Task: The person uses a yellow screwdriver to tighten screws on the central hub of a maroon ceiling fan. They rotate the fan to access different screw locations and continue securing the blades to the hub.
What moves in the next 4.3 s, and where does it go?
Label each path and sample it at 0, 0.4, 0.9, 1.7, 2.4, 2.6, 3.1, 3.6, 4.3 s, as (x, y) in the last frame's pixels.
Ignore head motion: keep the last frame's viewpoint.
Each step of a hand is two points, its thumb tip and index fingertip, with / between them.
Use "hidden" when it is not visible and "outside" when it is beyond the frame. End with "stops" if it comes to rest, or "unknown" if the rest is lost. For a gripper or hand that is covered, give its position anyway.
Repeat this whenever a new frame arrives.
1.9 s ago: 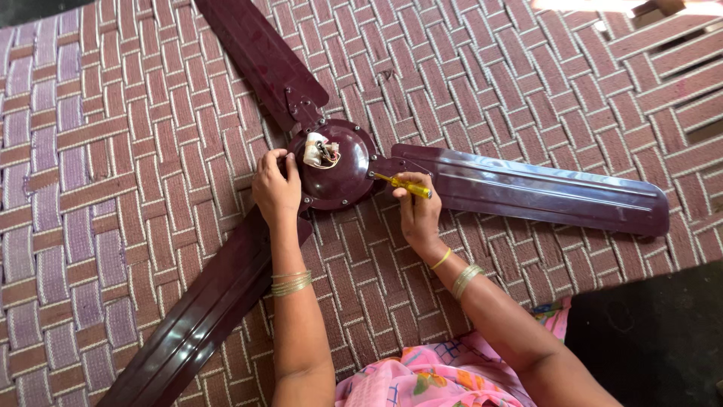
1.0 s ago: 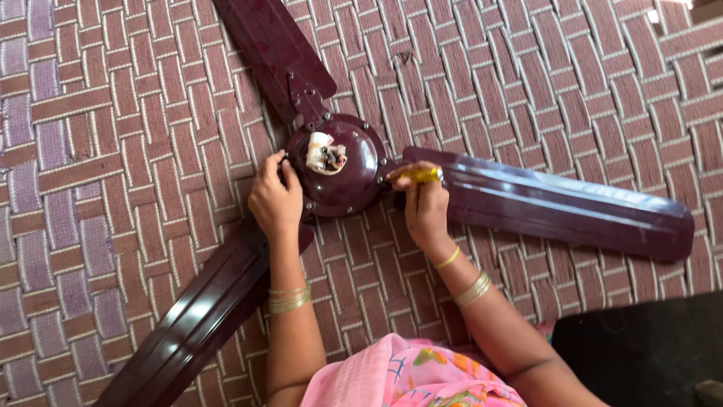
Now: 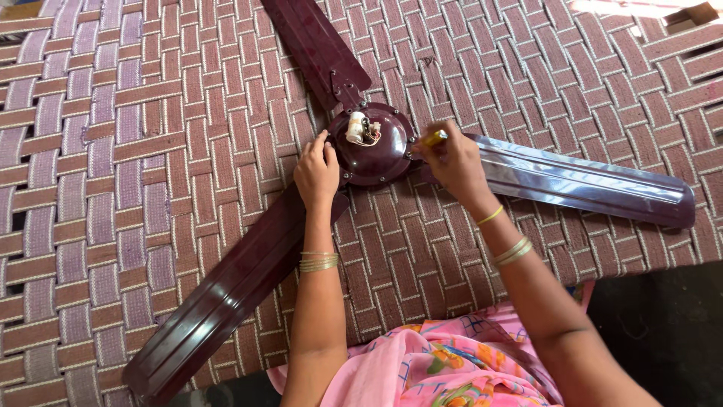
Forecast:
right hand: (419, 144)/(428, 132) (418, 154)/(424, 147) (423, 144)/(424, 138) (425, 165)/(437, 161) (427, 154)/(438, 148) (431, 177)/(450, 164) (429, 161)/(434, 155) (428, 162)/(444, 157) (429, 169)/(440, 167)

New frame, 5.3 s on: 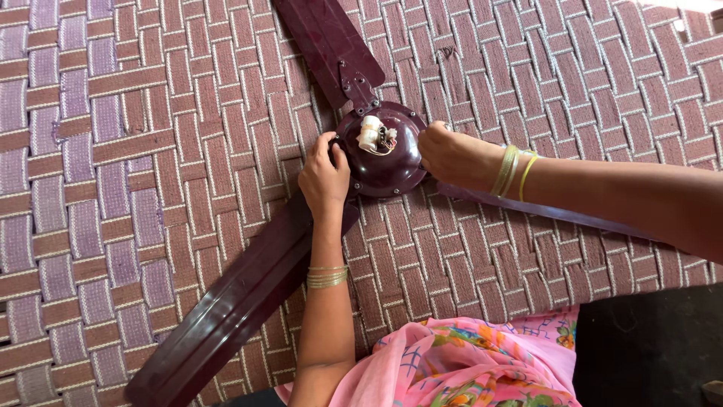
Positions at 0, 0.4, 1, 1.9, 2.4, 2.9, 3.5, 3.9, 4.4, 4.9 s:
yellow screwdriver: hidden hidden hidden hidden hidden hidden (438, 167) (446, 217) (437, 212) (437, 211)
left hand: (334, 145)/(330, 136) (335, 143)/(330, 134) (333, 144)/(328, 135) (333, 143)/(328, 136) (334, 145)/(328, 137) (334, 142)/(331, 138) (337, 128)/(324, 131) (333, 132)/(332, 132) (332, 123)/(323, 137) (332, 130)/(324, 131)
right hand: (444, 159)/(450, 149) (445, 162)/(456, 153) (442, 178)/(463, 171) (441, 173)/(451, 164) (434, 168)/(455, 166) (441, 171)/(456, 171) (444, 170)/(450, 178) (453, 219)/(440, 225) (438, 223)/(440, 212) (443, 221)/(446, 209)

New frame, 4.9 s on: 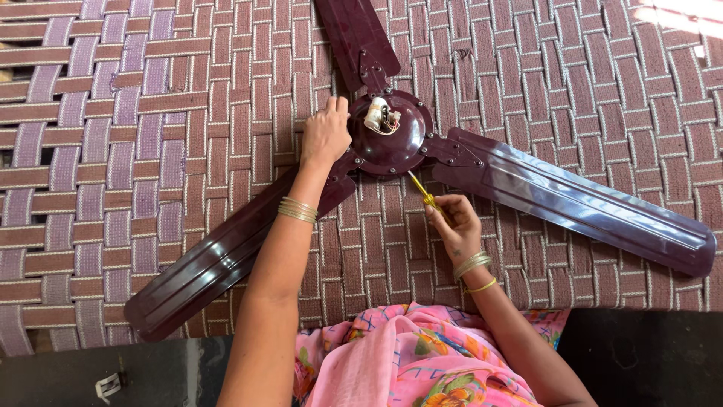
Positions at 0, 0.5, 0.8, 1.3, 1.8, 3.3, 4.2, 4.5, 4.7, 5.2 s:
yellow screwdriver: (427, 198) (436, 198) (433, 190) (421, 187) (424, 187) (384, 198) (430, 187) (421, 166) (420, 158) (415, 153)
small dark screw: hidden hidden hidden hidden hidden (589, 113) (571, 121) stops
left hand: (344, 115)/(337, 115) (343, 114)/(348, 110) (341, 110)/(348, 113) (348, 113)/(349, 114) (349, 111)/(348, 112) (588, 122)/(588, 113) (381, 161)/(378, 150) (392, 180)/(387, 164) (394, 180)/(388, 167) (395, 183)/(388, 171)
right hand: (431, 208)/(436, 198) (448, 198)/(445, 195) (441, 204)/(444, 195) (430, 200)/(432, 189) (430, 200)/(432, 189) (392, 209)/(391, 198) (423, 185)/(429, 184) (413, 167)/(423, 160) (406, 161)/(418, 157) (396, 157)/(416, 153)

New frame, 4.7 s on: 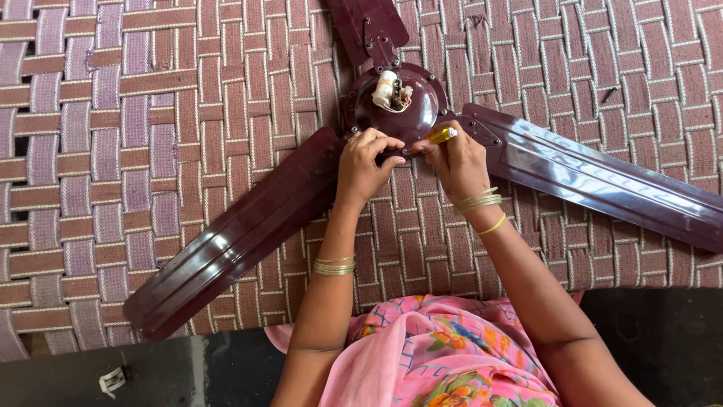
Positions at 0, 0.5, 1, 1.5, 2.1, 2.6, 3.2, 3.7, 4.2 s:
yellow screwdriver: (435, 138) (429, 133) (414, 125) (411, 126) (406, 126) (386, 138) (392, 140) (398, 142) hidden
left hand: (405, 160)/(398, 146) (406, 163)/(398, 150) (408, 133)/(414, 110) (410, 124)/(413, 114) (409, 128)/(401, 121) (407, 126)/(401, 109) (400, 105)/(407, 138) (406, 93)/(400, 132) (476, 137)/(455, 158)
right hand: (420, 142)/(433, 136) (409, 137)/(430, 132) (408, 138)/(417, 125) (404, 141)/(414, 134) (411, 142)/(416, 136) (402, 144)/(401, 132) (409, 151)/(408, 141) (455, 144)/(448, 136) (426, 163)/(431, 160)

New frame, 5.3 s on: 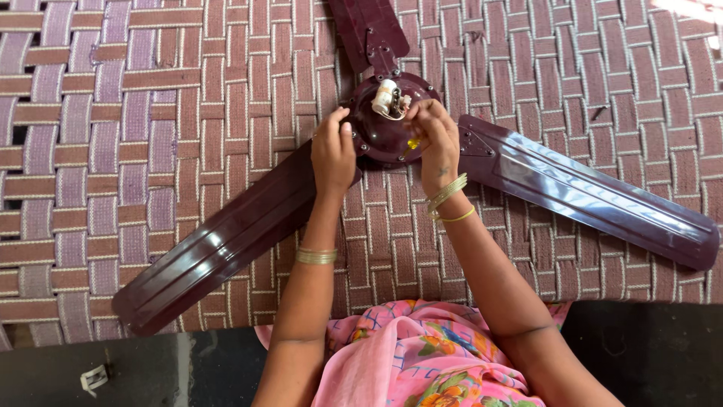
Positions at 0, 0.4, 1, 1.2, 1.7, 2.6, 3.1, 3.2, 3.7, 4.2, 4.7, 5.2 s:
left hand: (346, 121)/(347, 108) (350, 125)/(341, 113) (348, 128)/(341, 115) (348, 128)/(341, 114) (380, 130)/(384, 111) (398, 161)/(400, 155) (406, 160)/(407, 159) (407, 158)/(406, 155) (404, 154)/(402, 152) (402, 152)/(405, 147) (403, 148)/(407, 137) (414, 151)/(414, 139)
right hand: (421, 108)/(414, 115) (431, 94)/(419, 105) (399, 112)/(398, 136) (390, 112)/(395, 141) (412, 97)/(405, 110) (414, 117)/(414, 117) (394, 119)/(386, 124) (388, 119)/(381, 128) (400, 109)/(391, 121) (386, 124)/(386, 132) (415, 131)/(405, 118) (415, 138)/(415, 121)

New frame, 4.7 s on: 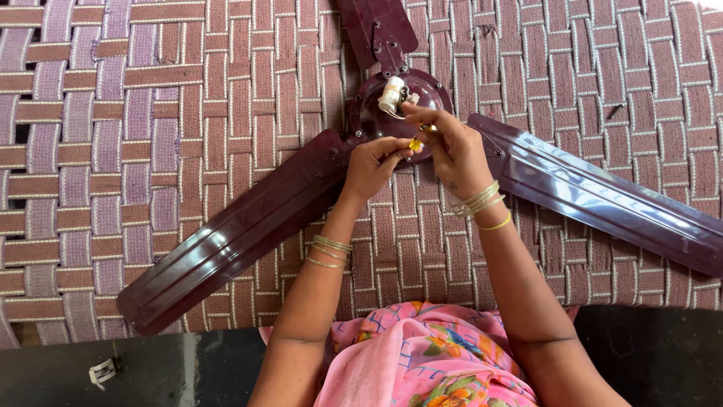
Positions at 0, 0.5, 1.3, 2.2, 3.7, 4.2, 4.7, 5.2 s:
left hand: (409, 151)/(413, 140) (420, 153)/(420, 142) (422, 148)/(420, 140) (425, 151)/(420, 135) (422, 144)/(422, 124) (433, 152)/(428, 135) (425, 146)/(433, 133) (434, 153)/(427, 134)
right hand: (421, 134)/(411, 120) (421, 141)/(422, 123) (425, 138)/(427, 128) (424, 135)/(426, 122) (427, 142)/(428, 131) (423, 139)/(430, 129) stops

